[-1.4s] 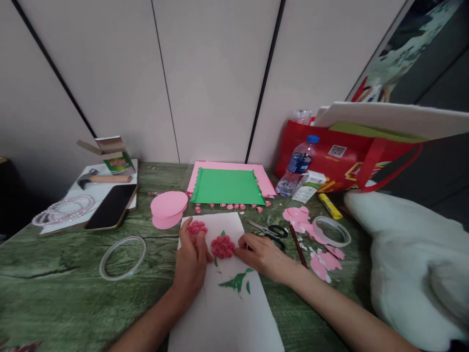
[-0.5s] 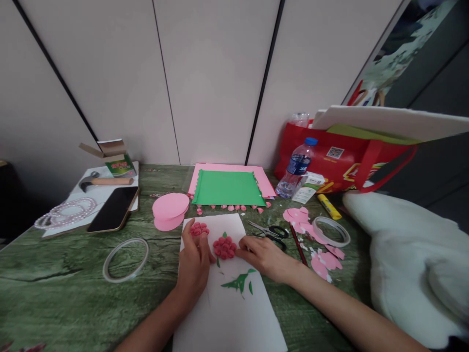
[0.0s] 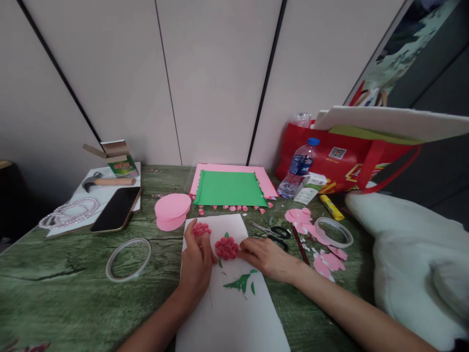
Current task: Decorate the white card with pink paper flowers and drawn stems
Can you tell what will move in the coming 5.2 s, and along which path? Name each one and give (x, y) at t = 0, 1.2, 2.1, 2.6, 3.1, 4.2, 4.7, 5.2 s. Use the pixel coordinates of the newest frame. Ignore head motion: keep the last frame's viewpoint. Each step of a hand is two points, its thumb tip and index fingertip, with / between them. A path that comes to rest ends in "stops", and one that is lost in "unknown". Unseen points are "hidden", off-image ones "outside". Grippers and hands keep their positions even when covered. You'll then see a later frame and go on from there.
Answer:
right hand: (240, 257)/(242, 259) (238, 256)/(242, 260) (240, 253)/(240, 256) (243, 253)/(241, 255) (251, 241)/(254, 251) (240, 254)/(244, 260) (249, 262)/(240, 259) (240, 252)/(245, 254)

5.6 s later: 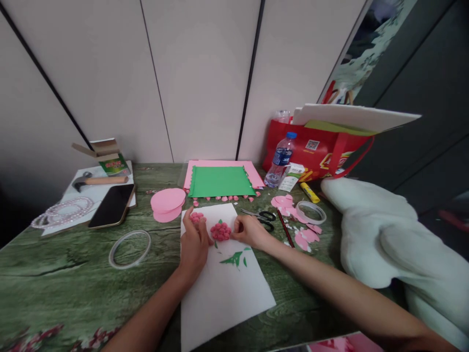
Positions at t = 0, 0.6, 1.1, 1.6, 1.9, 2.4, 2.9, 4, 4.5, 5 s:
small green paper leaf: (247, 248) (247, 248) (247, 248) (247, 248) (247, 248) (247, 248) hidden (247, 248) (250, 237) (245, 235)
right hand: (232, 236)/(237, 234) (233, 236)/(235, 235) (233, 236)/(236, 236) (234, 237)/(236, 236) (235, 236)/(236, 234) (231, 239)/(235, 233) (236, 236)/(235, 230) (251, 249)/(251, 249) (253, 242)/(254, 244) (246, 239)/(246, 241)

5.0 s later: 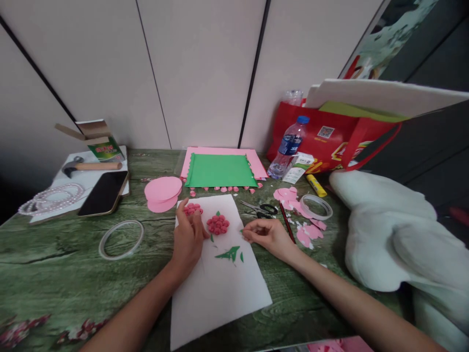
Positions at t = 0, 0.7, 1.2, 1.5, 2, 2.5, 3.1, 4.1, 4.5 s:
small green paper leaf: (242, 231) (240, 231) (242, 230) (240, 228) (230, 229) stops
right hand: (243, 234)/(243, 236) (243, 235)/(243, 234) (245, 234)/(244, 233) (244, 232)/(241, 233) (232, 229)/(232, 233) stops

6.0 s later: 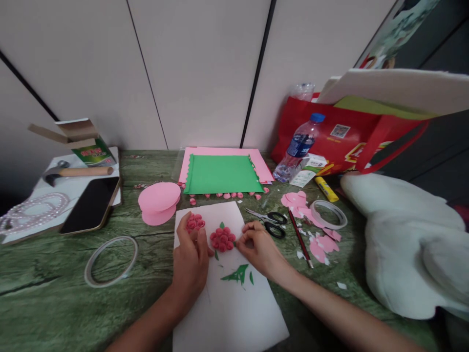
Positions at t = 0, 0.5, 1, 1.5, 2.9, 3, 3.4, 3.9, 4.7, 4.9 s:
pile of green paper leaves: (237, 275) (237, 275) (237, 275) (237, 275) (237, 275) (237, 275) (237, 275) (237, 275) (218, 297) (218, 298)
left hand: (203, 228)/(189, 213) (202, 229)/(189, 214) (203, 229)/(190, 214) (204, 234)/(192, 215) (211, 240)/(196, 214) (212, 239)/(197, 214) (213, 244)/(200, 217) (211, 244)/(203, 218) (193, 256)/(187, 235) (191, 255)/(185, 235)
right hand: (240, 243)/(238, 249) (239, 244)/(239, 251) (250, 247)/(234, 250) (254, 248)/(234, 238) (247, 258)/(222, 250) (247, 257)/(222, 250) (256, 261)/(228, 255) (254, 261)/(251, 262) (225, 340)/(215, 289) (218, 344)/(207, 294)

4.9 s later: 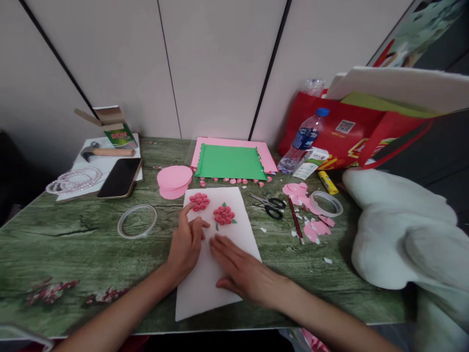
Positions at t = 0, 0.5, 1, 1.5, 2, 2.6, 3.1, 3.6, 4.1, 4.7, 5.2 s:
small green paper leaf: (217, 227) (217, 227) (217, 227) (217, 225) (217, 225) (217, 226) (219, 240) (222, 238) hidden hidden (216, 228)
left hand: (200, 217)/(195, 204) (210, 227)/(210, 210) (212, 230)/(210, 210) (199, 221)/(196, 208) (199, 222)/(197, 210) (199, 223)/(197, 209) (204, 236)/(204, 217) (205, 242)/(206, 220) (209, 225)/(204, 208) (213, 224)/(207, 206) (204, 214)/(203, 204)
right hand: (218, 282)/(211, 249) (237, 255)/(228, 238) (228, 253)/(217, 245) (221, 229)/(222, 234) (221, 227)/(222, 232) (222, 227)/(222, 231) (224, 239)/(227, 249) (222, 234)/(226, 246) (233, 226)/(234, 232) (230, 229)/(229, 233) (228, 232)/(226, 235)

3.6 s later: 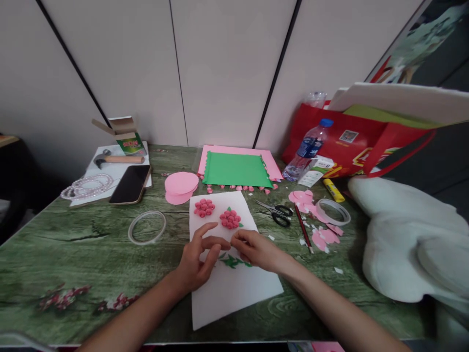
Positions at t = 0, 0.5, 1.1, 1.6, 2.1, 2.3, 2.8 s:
small green paper leaf: (232, 244) hidden hidden (225, 234) (225, 233) stops
left hand: (217, 247)/(217, 226) (219, 231)/(214, 214) (223, 231)/(216, 212) (215, 220)/(212, 210) (213, 227)/(216, 215) (214, 233)/(217, 216) (218, 234)/(220, 215)
right hand: (232, 240)/(236, 252) (242, 232)/(243, 238) (239, 236)/(238, 239) (238, 238)/(235, 241) (228, 236)/(229, 239) (229, 234)/(230, 236) (231, 233)/(229, 235)

